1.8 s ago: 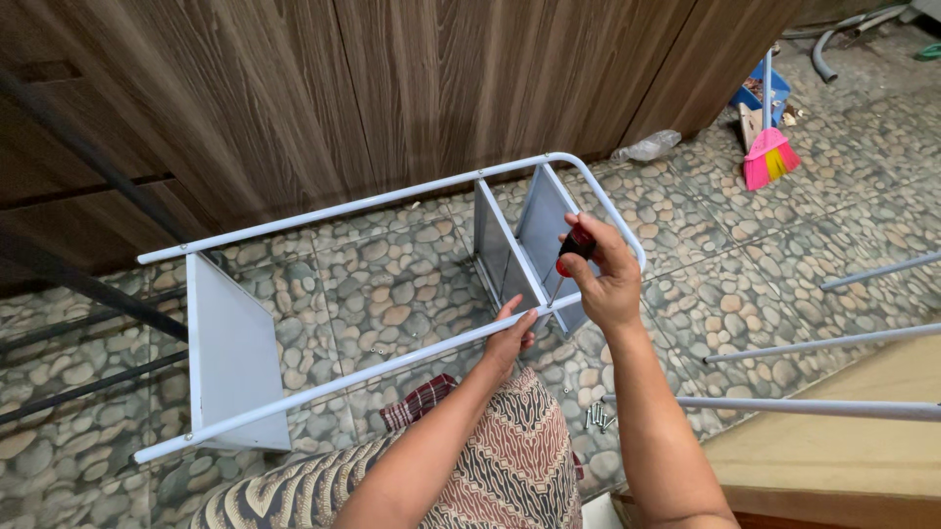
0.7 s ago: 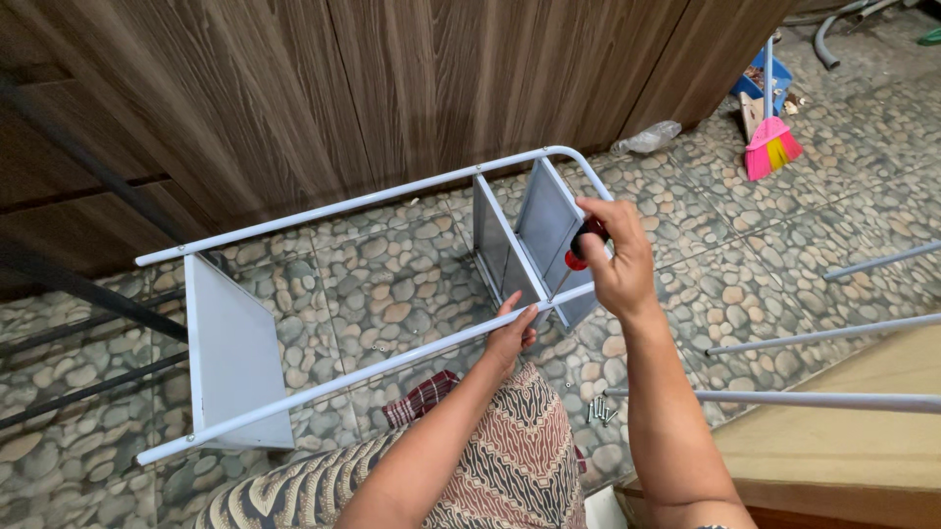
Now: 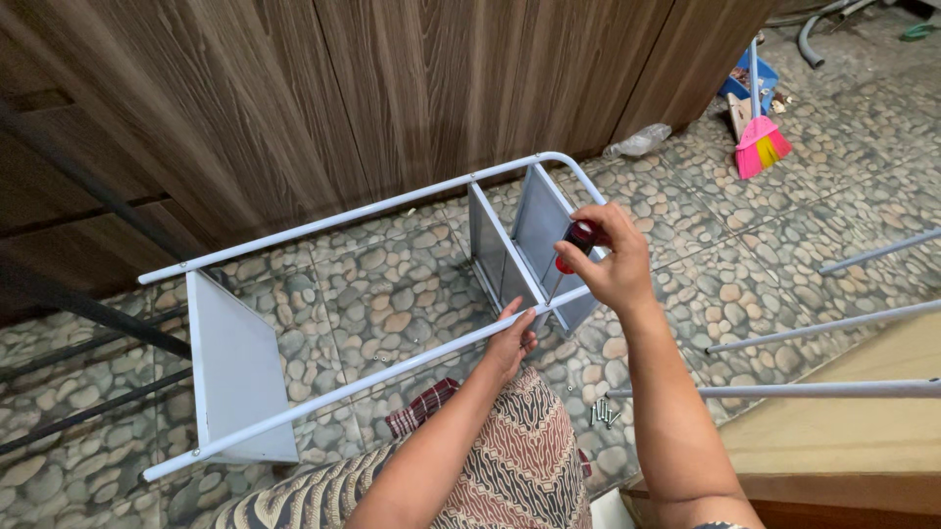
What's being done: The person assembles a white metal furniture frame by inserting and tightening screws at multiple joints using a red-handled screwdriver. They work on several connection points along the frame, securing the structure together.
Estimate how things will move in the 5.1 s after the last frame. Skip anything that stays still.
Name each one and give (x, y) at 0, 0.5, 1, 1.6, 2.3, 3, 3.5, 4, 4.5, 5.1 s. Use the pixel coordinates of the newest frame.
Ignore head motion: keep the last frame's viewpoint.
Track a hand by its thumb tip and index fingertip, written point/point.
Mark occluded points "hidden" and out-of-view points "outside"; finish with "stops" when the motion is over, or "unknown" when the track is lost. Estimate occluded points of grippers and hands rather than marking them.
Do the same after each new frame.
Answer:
red and black screwdriver: (573, 251) (570, 253) (586, 239) (601, 232) (575, 254) (629, 236) (705, 309) (598, 380) (598, 386) (599, 394)
white metal shelf frame: (425, 298) (422, 299) (422, 298) (423, 296) (425, 300) (416, 299) (418, 296) (445, 277) stops
small metal nut: hidden (573, 385) (573, 385) (573, 385) (573, 385) (573, 385) (573, 385) (573, 385) (577, 370) (582, 350)
left hand: (531, 313)/(521, 299) (528, 311)/(533, 313) (529, 311)/(533, 313) (529, 310)/(534, 314) (533, 311)/(539, 314) (528, 309)/(535, 315) (530, 323)/(533, 319) (485, 346)/(481, 343) (440, 347)/(441, 345) (531, 365)/(538, 366)
right hand: (558, 244)/(573, 214) (560, 252)/(566, 219) (561, 225)/(589, 210) (572, 215)/(585, 222) (562, 271)/(560, 242) (612, 218)/(631, 222) (676, 294)/(698, 289) (582, 350)/(591, 345) (575, 376)/(574, 373) (578, 356)/(581, 357)

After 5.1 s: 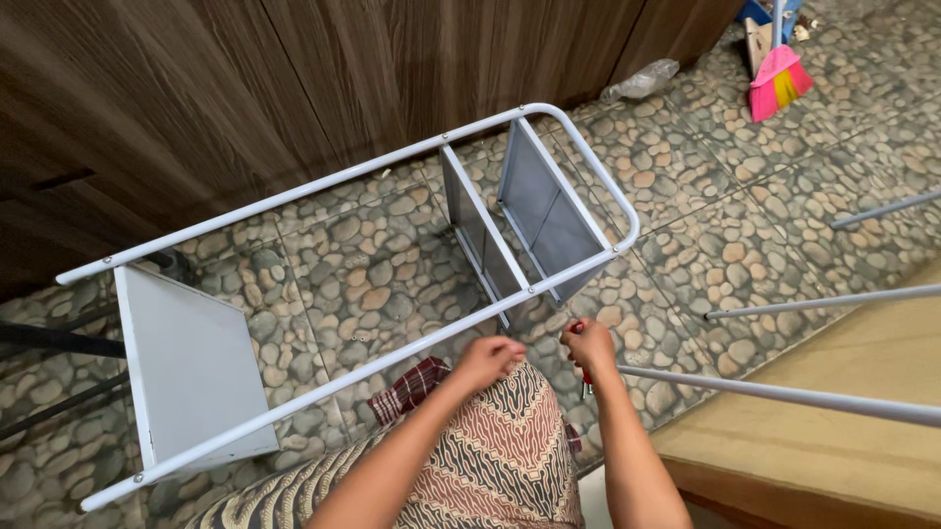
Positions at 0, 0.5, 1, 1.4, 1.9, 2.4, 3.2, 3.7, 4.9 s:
red and black screwdriver: (585, 375) (614, 296) (633, 248) (623, 249) (624, 249) (626, 251) (633, 254) (660, 238) (683, 187)
small metal nut: (568, 329) (591, 296) hidden hidden hidden hidden hidden hidden hidden
left hand: (514, 348)/(522, 348) (582, 296)/(587, 297) (570, 256)/(573, 259) (586, 251)/(590, 256) (586, 255)/(590, 256) (587, 259)/(589, 261) (589, 261)/(593, 262) (596, 260)/(594, 262) (595, 247)/(591, 258)
right hand: (563, 336)/(566, 336) (595, 298)/(603, 291) (614, 239)/(625, 225) (600, 234)/(607, 233) (601, 232)/(606, 232) (601, 235)/(605, 235) (609, 238)/(621, 220) (644, 206)/(674, 183) (687, 148)/(717, 125)

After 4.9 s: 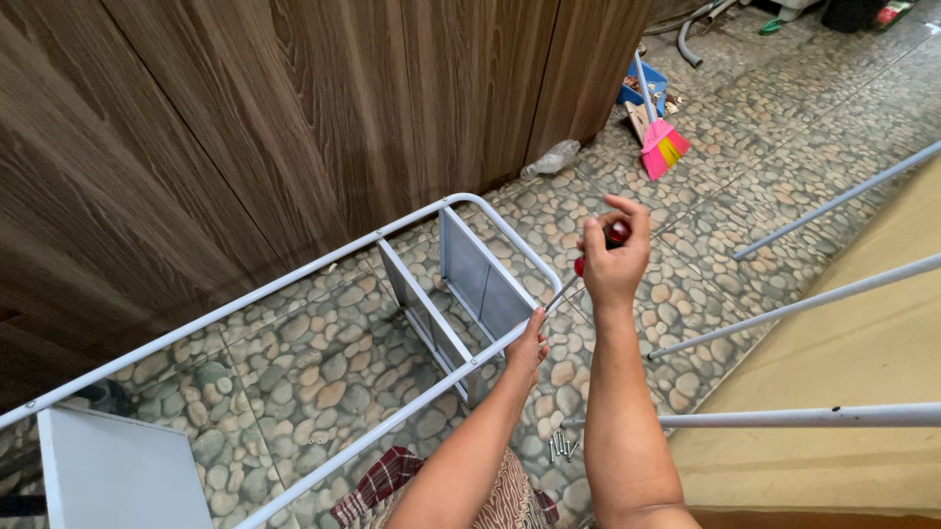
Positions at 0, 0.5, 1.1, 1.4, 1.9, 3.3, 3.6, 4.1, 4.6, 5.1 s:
red and black screwdriver: (594, 253) (568, 247) (581, 251) (576, 247) (572, 256) (566, 254) (572, 253) (566, 251) stops
right hand: (589, 221)/(608, 200) (581, 229)/(572, 189) (563, 229)/(587, 195) (581, 231)/(587, 200) (554, 235)/(571, 208) (577, 232)/(575, 206) (560, 237)/(580, 206) (569, 235)/(573, 208) (552, 236)/(561, 212) (567, 234)/(568, 209)

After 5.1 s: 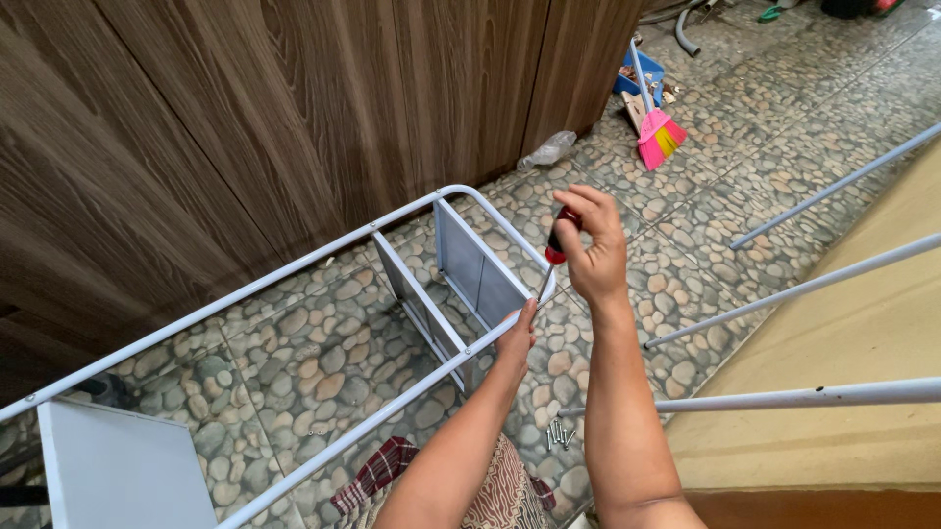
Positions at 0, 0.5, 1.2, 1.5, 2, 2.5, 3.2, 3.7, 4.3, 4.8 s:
right hand: (560, 223)/(561, 198) (559, 221)/(561, 199) (536, 223)/(542, 197) (546, 218)/(543, 194) (537, 217)/(555, 197) (546, 218)/(567, 209) (544, 229)/(575, 196) (532, 231)/(539, 206) (547, 223)/(552, 199) (548, 226)/(555, 201)

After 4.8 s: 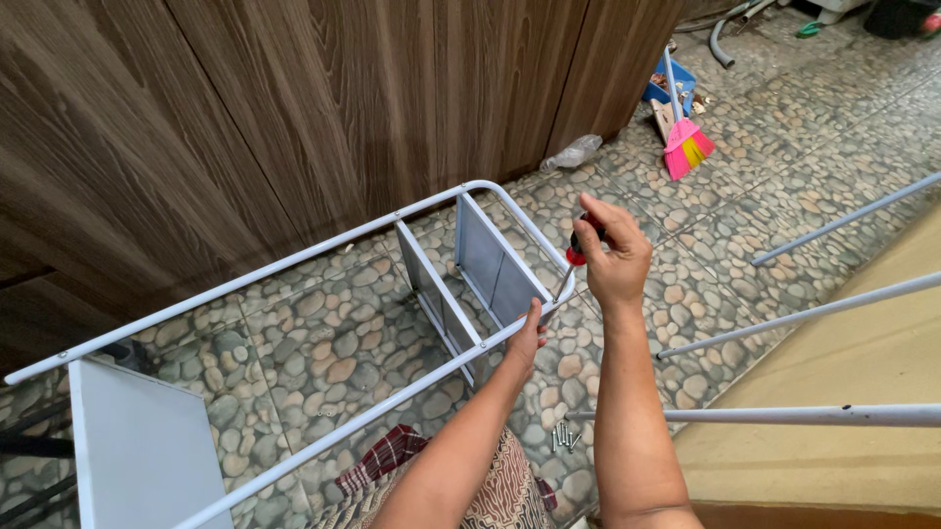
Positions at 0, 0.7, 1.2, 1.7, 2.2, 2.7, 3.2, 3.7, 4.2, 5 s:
red and black screwdriver: (581, 245) (570, 246) (585, 245) (574, 245) (579, 246) (573, 244) (575, 241) (577, 240) (587, 238) (600, 239)
right hand: (577, 222)/(586, 198) (584, 226)/(577, 198) (573, 222)/(593, 209) (559, 232)/(568, 209) (562, 229)/(576, 202) (560, 235)/(569, 202) (568, 232)/(579, 198) (563, 234)/(582, 202) (572, 228)/(587, 192) (575, 216)/(602, 200)

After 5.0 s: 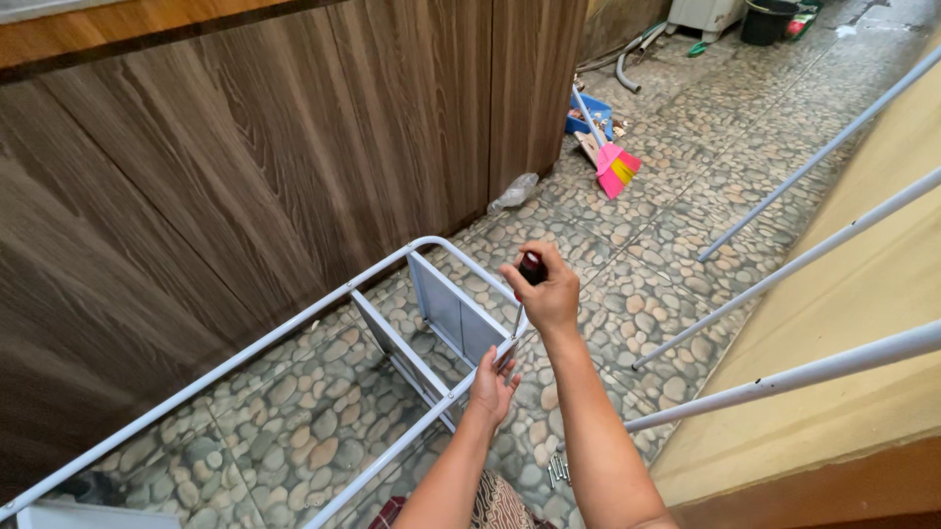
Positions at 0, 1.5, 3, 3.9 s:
red and black screwdriver: (528, 282) (449, 453) (405, 455) (384, 478)
white metal shelf frame: (332, 426) (351, 399) stops
left hand: (492, 349)/(505, 349) outside outside outside/(316, 517)
right hand: (501, 265)/(521, 246) (452, 386)/(449, 385) (419, 410)/(412, 425) (334, 506)/(337, 488)

